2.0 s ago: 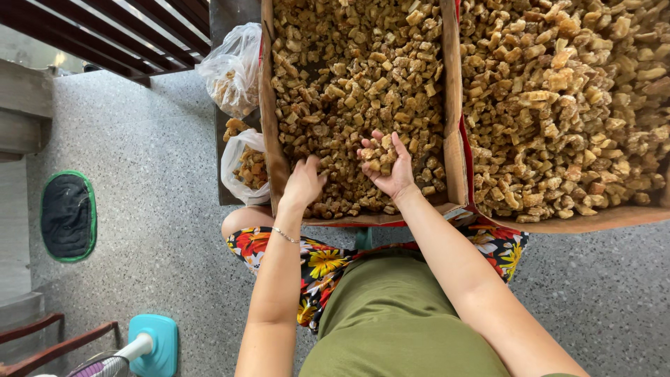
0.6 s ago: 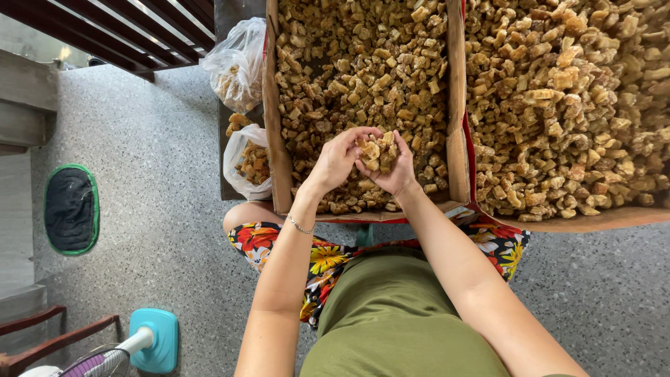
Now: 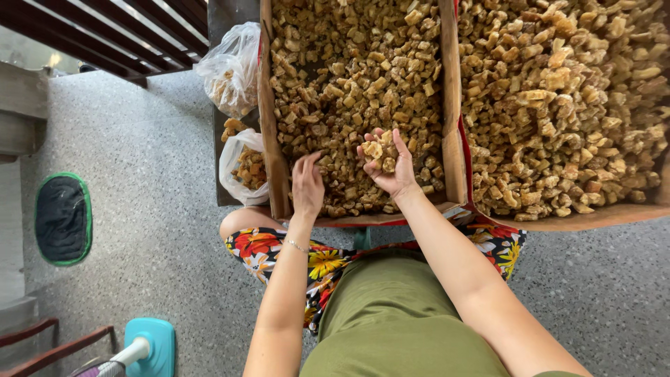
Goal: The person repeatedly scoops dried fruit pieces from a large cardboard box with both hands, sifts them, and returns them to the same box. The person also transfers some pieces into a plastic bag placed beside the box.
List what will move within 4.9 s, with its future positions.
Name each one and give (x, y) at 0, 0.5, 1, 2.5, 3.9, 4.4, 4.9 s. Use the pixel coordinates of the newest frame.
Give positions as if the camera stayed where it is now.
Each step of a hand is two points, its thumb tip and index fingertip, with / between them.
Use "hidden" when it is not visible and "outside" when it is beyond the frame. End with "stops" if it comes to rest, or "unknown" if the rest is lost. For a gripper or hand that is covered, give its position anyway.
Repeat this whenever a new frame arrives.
handful of dried fruit pieces: (381, 153) (566, 21) hidden hidden hidden hidden hidden
left hand: (316, 169)/(318, 152) (322, 172)/(316, 154) (337, 170)/(317, 145) (354, 168)/(347, 140) (369, 147)/(371, 136) (369, 154)/(366, 140) (360, 147)/(360, 133)
right hand: (397, 128)/(379, 131) outside (402, 158)/(402, 138) (378, 165)/(373, 155) (389, 128)/(363, 145) (375, 139)/(365, 149) (382, 132)/(370, 139)

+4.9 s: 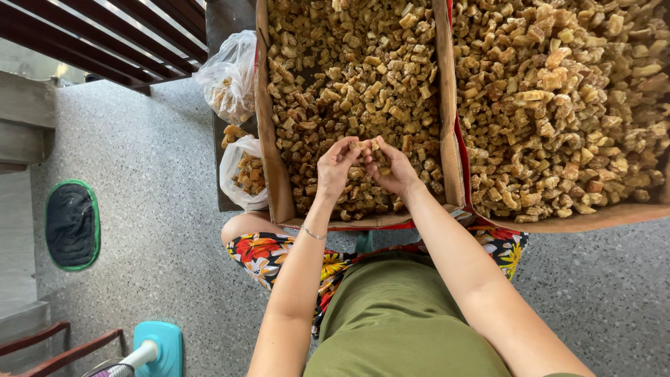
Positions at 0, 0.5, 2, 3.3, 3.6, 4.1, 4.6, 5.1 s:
handful of dried fruit pieces: (380, 160) (383, 157) (378, 157) (379, 153) (408, 141) (395, 144) (392, 147) (386, 149)
left hand: (357, 150)/(356, 136) (345, 149)/(346, 123) (357, 150)/(361, 117) (353, 151)/(366, 122) (361, 151)/(363, 136) (338, 169)/(347, 145) (343, 162)/(349, 143) (357, 153)/(368, 140)
right hand: (379, 135)/(367, 141) (407, 126)/(372, 126) (390, 131)/(366, 132) (394, 129)/(375, 129) (430, 122)/(413, 116) (412, 125)/(401, 118) (408, 127)/(395, 125) (403, 131)/(386, 124)

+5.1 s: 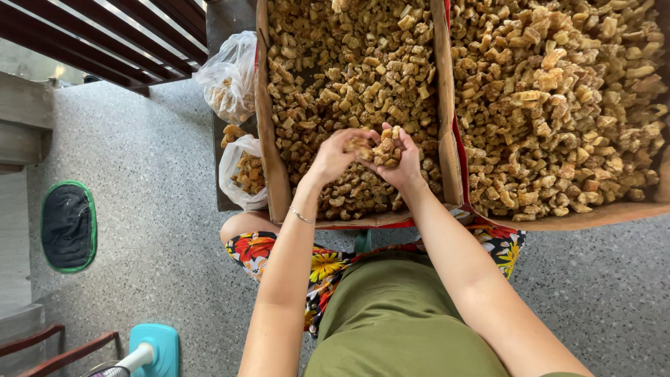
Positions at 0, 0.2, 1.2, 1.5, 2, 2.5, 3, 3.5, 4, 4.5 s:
handful of dried fruit pieces: (385, 150) (385, 152) (378, 152) (380, 152) (434, 120) hidden hidden hidden hidden hidden
single dried fruit piece: hidden hidden hidden hidden hidden hidden hidden (337, 162) (353, 156) (355, 151)
left hand: (357, 154)/(367, 140) (372, 156)/(388, 143) (368, 134)/(369, 126) (361, 149)/(368, 118) (333, 174)/(332, 159) (312, 165)/(300, 147) (332, 156)/(323, 140) (341, 168)/(334, 152) (360, 166)/(350, 156) (357, 153)/(355, 153)
right hand: (402, 131)/(385, 124) (397, 129)/(378, 126) (392, 129)/(371, 128) (393, 131)/(372, 130) (453, 101)/(439, 102) outside (387, 142)/(384, 138) (365, 158)/(362, 155) (363, 152)/(358, 155) (365, 149)/(361, 152)

